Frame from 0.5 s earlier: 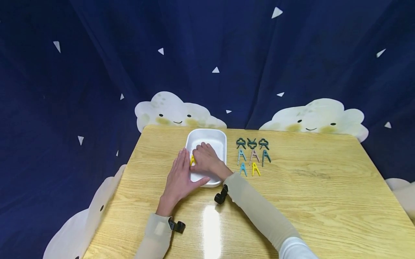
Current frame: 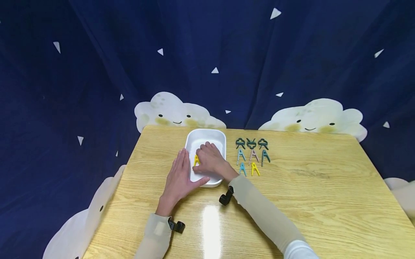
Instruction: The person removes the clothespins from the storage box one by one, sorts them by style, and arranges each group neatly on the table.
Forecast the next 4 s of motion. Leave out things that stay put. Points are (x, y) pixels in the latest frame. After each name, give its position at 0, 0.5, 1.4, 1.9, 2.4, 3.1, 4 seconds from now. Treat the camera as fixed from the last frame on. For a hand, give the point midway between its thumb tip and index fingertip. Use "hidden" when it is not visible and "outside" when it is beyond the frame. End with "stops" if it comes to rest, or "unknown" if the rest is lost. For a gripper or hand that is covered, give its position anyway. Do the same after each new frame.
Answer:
yellow clothespin: (196, 160) (201, 158) (214, 155) (224, 156) (234, 159) (255, 166) (268, 169)
right hand: (199, 165) (203, 162) (214, 157) (224, 158) (234, 159) (255, 167) (267, 170)

